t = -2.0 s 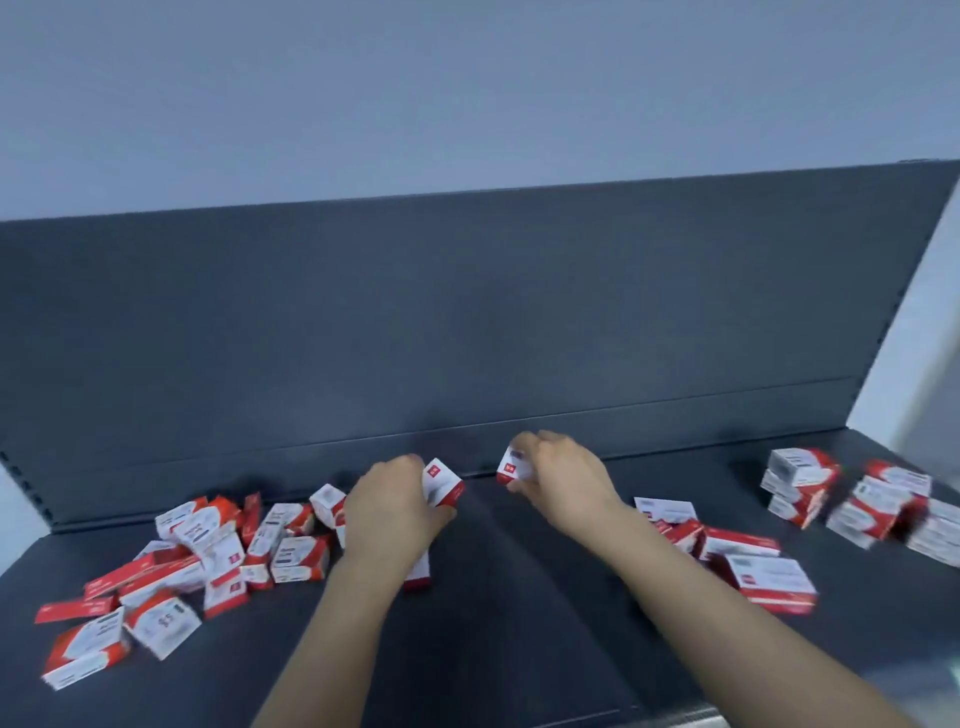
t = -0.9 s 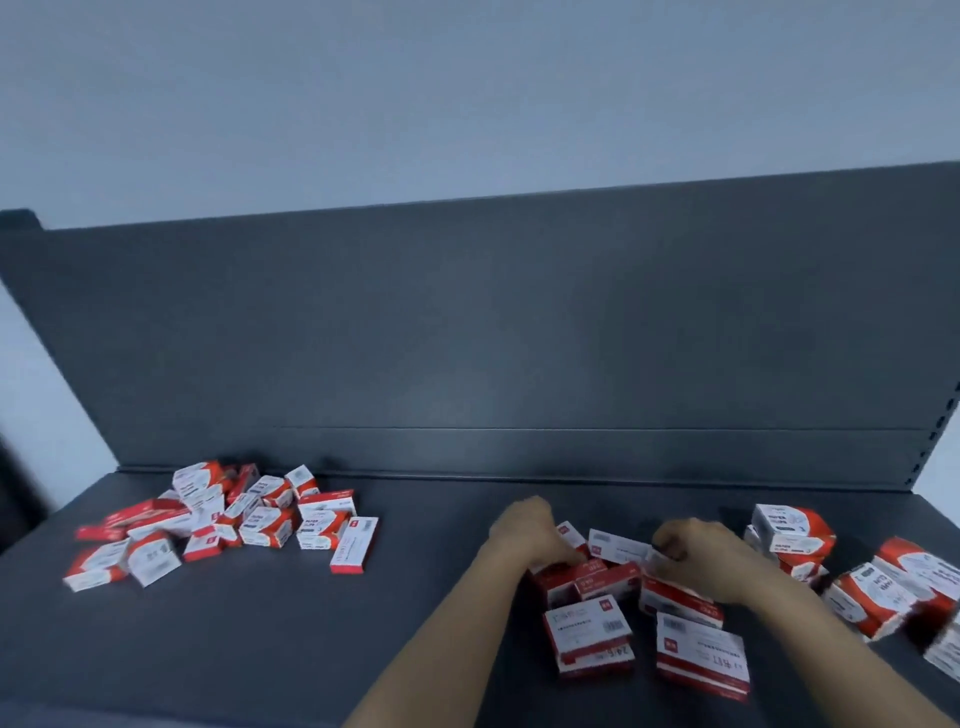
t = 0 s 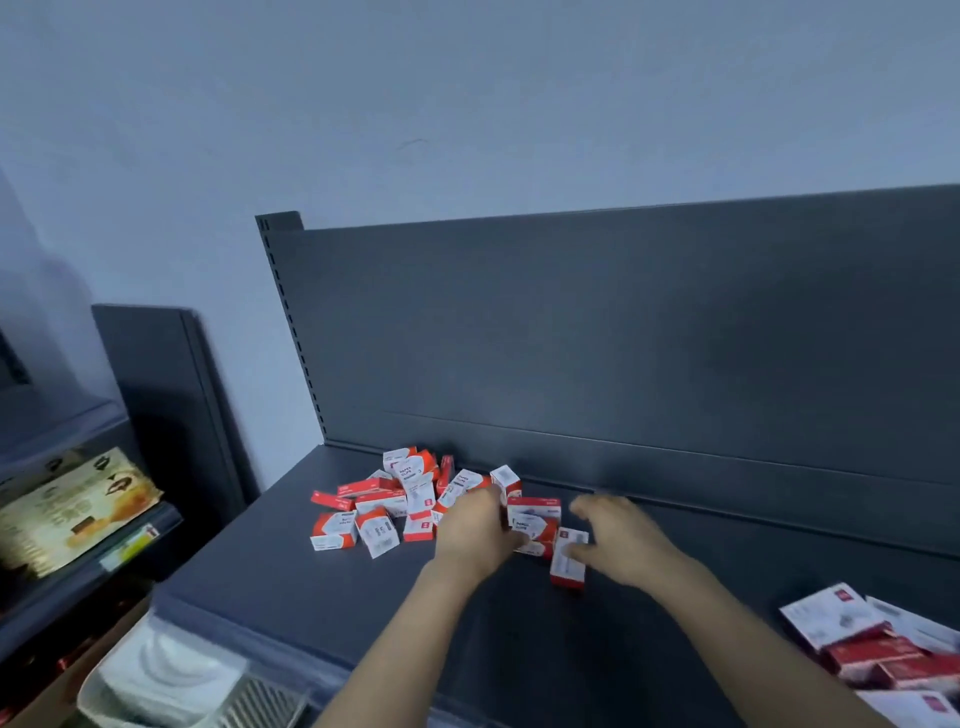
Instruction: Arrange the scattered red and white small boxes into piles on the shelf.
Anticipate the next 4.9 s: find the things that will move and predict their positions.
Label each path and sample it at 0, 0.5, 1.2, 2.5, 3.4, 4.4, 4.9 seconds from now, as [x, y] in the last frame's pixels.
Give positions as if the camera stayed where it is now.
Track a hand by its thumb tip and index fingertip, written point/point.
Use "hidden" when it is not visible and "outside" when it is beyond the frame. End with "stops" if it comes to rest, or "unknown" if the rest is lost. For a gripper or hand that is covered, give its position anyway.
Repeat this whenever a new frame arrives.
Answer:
orange and white paper clip box: [482, 523] [490, 524] [616, 486] outside hidden hidden hidden
orange and white paper clip box: [534, 533] [520, 533] [649, 504] outside hidden hidden hidden
orange and white paper clip box: [377, 531] [377, 531] [377, 531] [377, 531] [377, 531] [392, 542] [384, 552]
orange and white paper clip box: [447, 509] [447, 509] [447, 509] [447, 509] [447, 509] [440, 521] [437, 537]
left hand: [525, 529]/[503, 508] [487, 540]/[495, 497] [621, 507]/[613, 474] outside [600, 528]/[572, 478] [399, 552]/[392, 499] [387, 567]/[395, 544]
right hand: [563, 540]/[569, 513] [527, 542]/[531, 502] [639, 521]/[664, 485] outside [624, 536]/[635, 473] [430, 526]/[434, 482] [442, 539]/[444, 521]

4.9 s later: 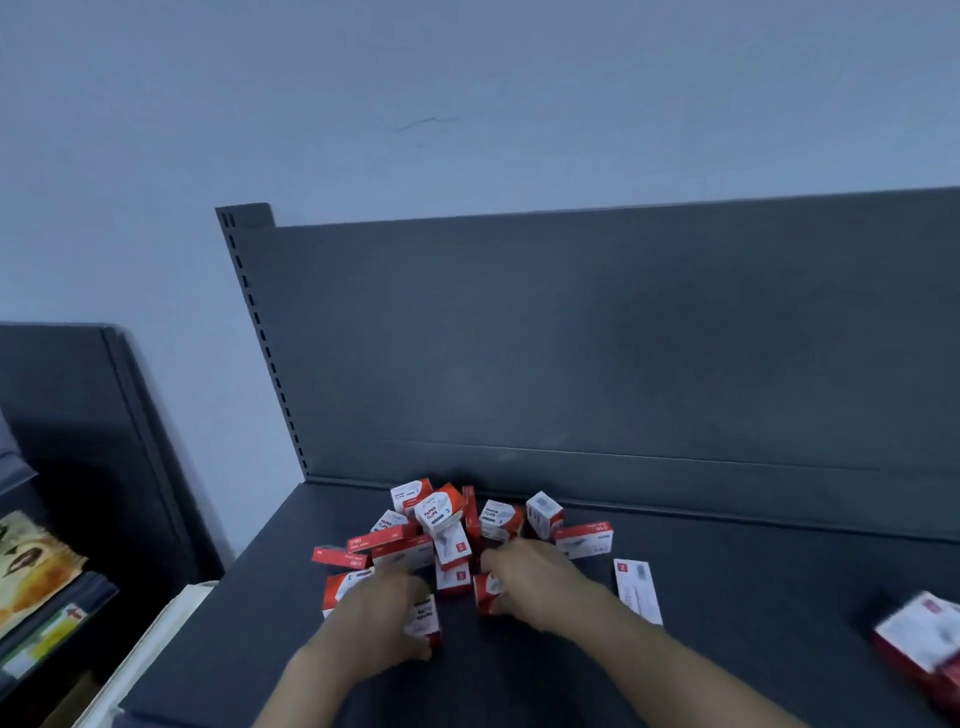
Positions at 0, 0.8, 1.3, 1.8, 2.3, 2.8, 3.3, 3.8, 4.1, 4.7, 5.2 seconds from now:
orange and white paper clip box: [423, 617] outside outside outside outside stops
orange and white paper clip box: [487, 591] outside outside outside hidden hidden hidden hidden hidden outside outside
orange and white paper clip box: [343, 590] [343, 590] [343, 590] [343, 590] [343, 590] [343, 590] [354, 585] [364, 580] [408, 573] outside outside
orange and white paper clip box: [438, 509] [438, 509] [438, 509] [438, 509] [438, 509] [438, 509] [438, 509] [430, 511] [469, 506] outside outside
left hand: [436, 639]/[438, 607] outside outside outside outside [779, 580]/[711, 504] [400, 589]/[381, 549] [379, 620]/[370, 573] [429, 588]/[435, 571] outside outside
right hand: [496, 594]/[492, 570] outside outside outside outside [797, 591]/[776, 502] [465, 551]/[458, 500] [449, 523]/[431, 494] [472, 518]/[472, 483] outside outside

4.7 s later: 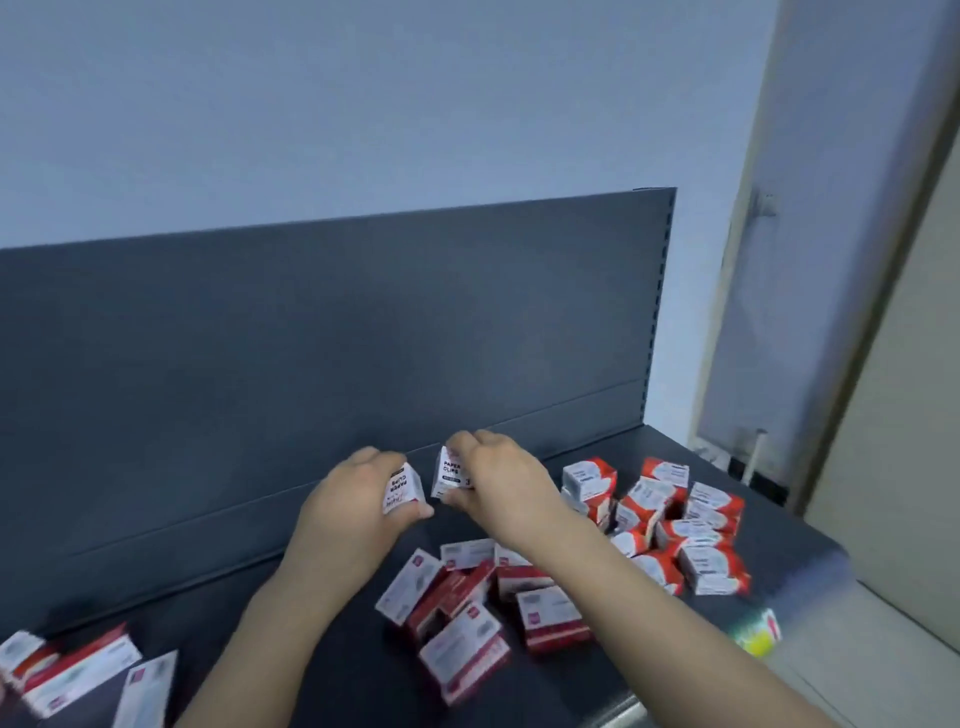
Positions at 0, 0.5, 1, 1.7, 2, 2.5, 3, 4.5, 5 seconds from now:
orange and white paper clip box: [402, 488] [663, 471] [672, 491] hidden hidden hidden hidden hidden hidden
orange and white paper clip box: [449, 471] [686, 456] [656, 453] hidden hidden hidden hidden hidden hidden
pair of flat red and white staple boxes: outside outside outside outside outside outside outside [398, 522] [410, 536]
flat red and white staple box: outside outside outside outside outside outside outside [460, 515] [455, 546]
left hand: [433, 499]/[411, 460] [677, 480]/[649, 467] [682, 498]/[656, 474] [368, 504]/[303, 479] [31, 650]/outside outside outside [405, 533]/[382, 525] [411, 520]/[381, 531]
right hand: [441, 485]/[453, 443] [681, 464]/[681, 434] [651, 457]/[658, 447] [363, 505]/[362, 451] [64, 621]/[89, 551] outside outside [479, 526]/[470, 507] [447, 525]/[449, 495]

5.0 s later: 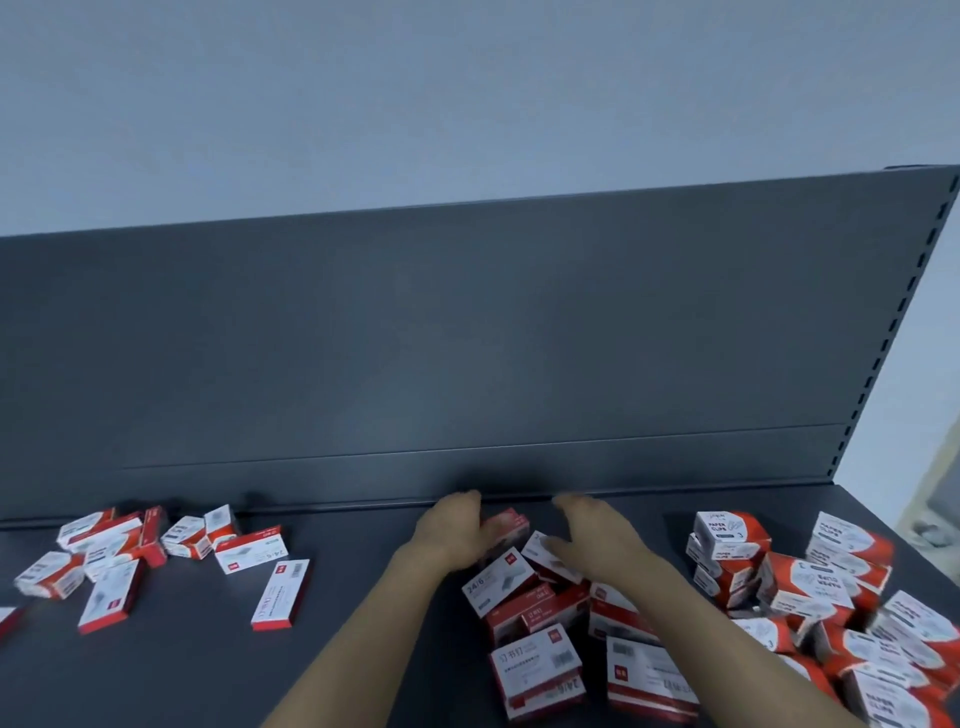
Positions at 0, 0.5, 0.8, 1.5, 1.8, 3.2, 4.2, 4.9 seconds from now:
flat red and white staple box: [6, 620] [6, 620] [6, 620] [35, 621] [30, 626] [546, 552] hidden hidden
flat red and white staple box: [110, 594] [110, 594] [110, 594] [97, 584] [105, 583] [592, 553] hidden hidden
orange and white paper clip box: [51, 573] [51, 573] [51, 573] [51, 573] [51, 573] [51, 573] [51, 573] [71, 561]
left hand: [508, 516]/[480, 515] [416, 499]/[366, 458] [261, 522]/[224, 488] outside outside/[3, 606] [563, 568]/[542, 553] [316, 517]/[281, 467] [79, 558]/[67, 534]
right hand: [542, 533]/[553, 502] [427, 514]/[441, 456] [289, 535]/[308, 476] [39, 612]/[111, 573] [75, 598]/[116, 566] [604, 565]/[601, 544] [344, 509]/[366, 454] [148, 543]/[160, 527]

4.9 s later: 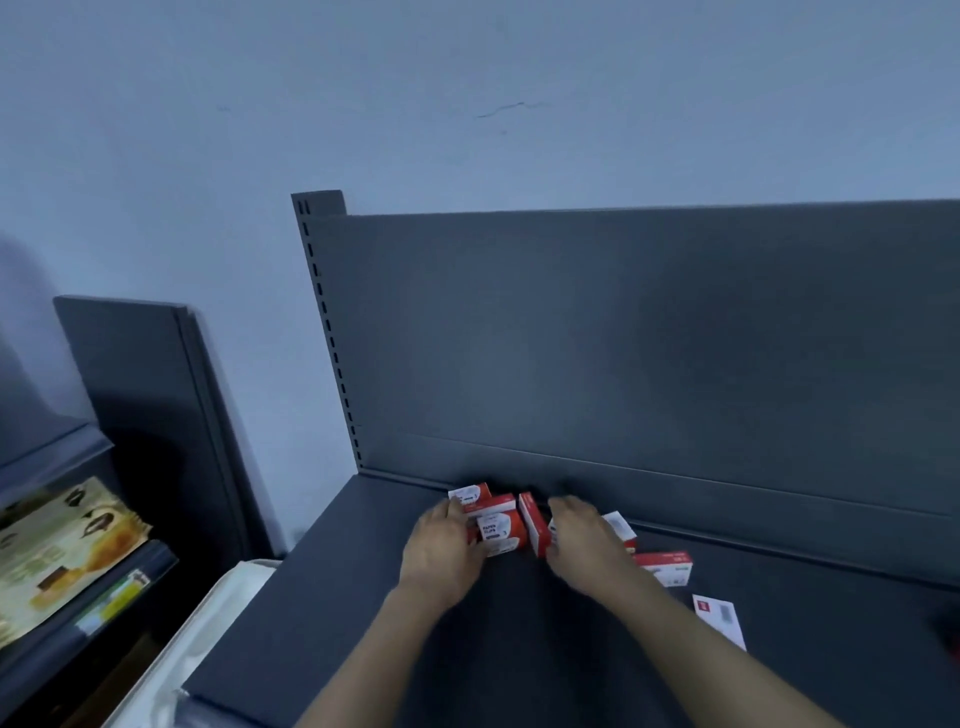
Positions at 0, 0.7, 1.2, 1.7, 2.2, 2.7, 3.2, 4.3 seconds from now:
orange and white paper clip box: [468, 531] [455, 553] [675, 493] outside outside outside outside outside
orange and white paper clip box: [554, 528] [551, 546] [741, 520] outside outside outside outside hidden
left hand: [490, 534]/[465, 503] [465, 567]/[453, 543] [704, 508]/[671, 495] outside outside outside outside [652, 557]/[612, 511]
right hand: [555, 537]/[552, 519] [565, 551]/[563, 523] [760, 533]/[765, 495] outside outside outside outside [715, 578]/[718, 532]

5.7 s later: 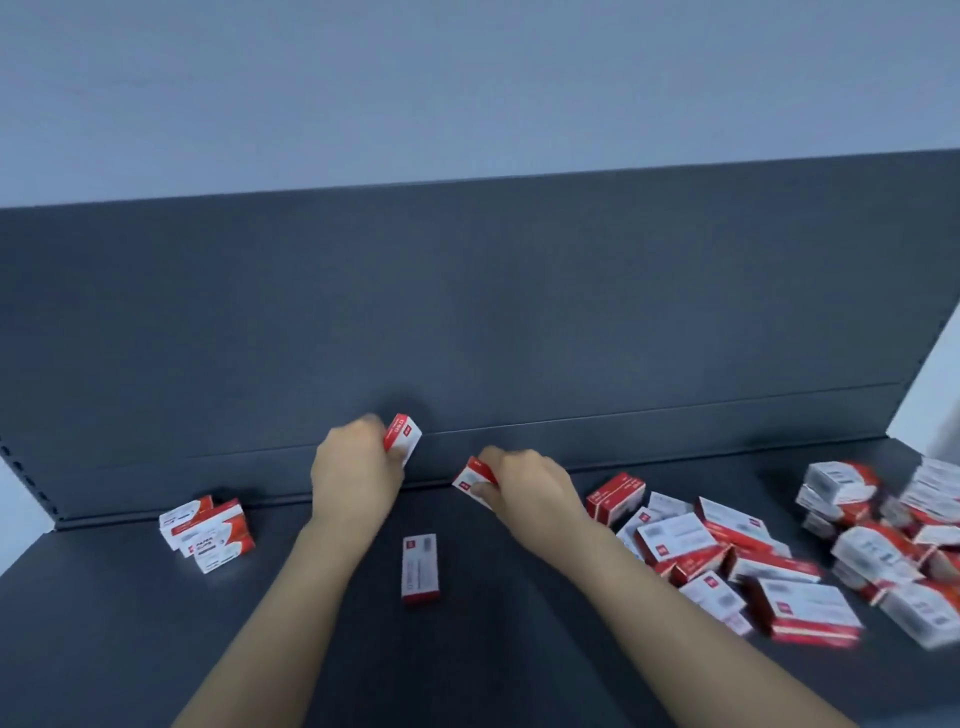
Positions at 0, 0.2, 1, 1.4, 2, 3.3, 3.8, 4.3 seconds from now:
flat red and white staple box: [401, 438] [534, 456] [634, 581] [636, 606] hidden [622, 608] stops
flat red and white staple box: [477, 480] [599, 488] [721, 559] [745, 591] hidden [742, 586] stops
orange and white paper clip box: [222, 543] [222, 543] [222, 543] [222, 543] [222, 543] [224, 543] [411, 473] [800, 475]
flat red and white staple box: [420, 566] [420, 566] [420, 566] [420, 566] [420, 566] [391, 556] [542, 505] [908, 504]
left hand: [397, 436]/[374, 449] [518, 452]/[503, 467] [635, 576]/[611, 585] [624, 545]/[584, 556] [435, 527]/[405, 534] [255, 561]/[238, 530] [419, 485]/[391, 470] [817, 484]/[779, 446]
right hand: [476, 473]/[487, 463] [600, 479]/[609, 469] [733, 556]/[712, 542] [713, 588]/[698, 534] [467, 553]/[485, 512] [385, 565]/[405, 535] [530, 511]/[548, 488] [900, 509]/[907, 483]

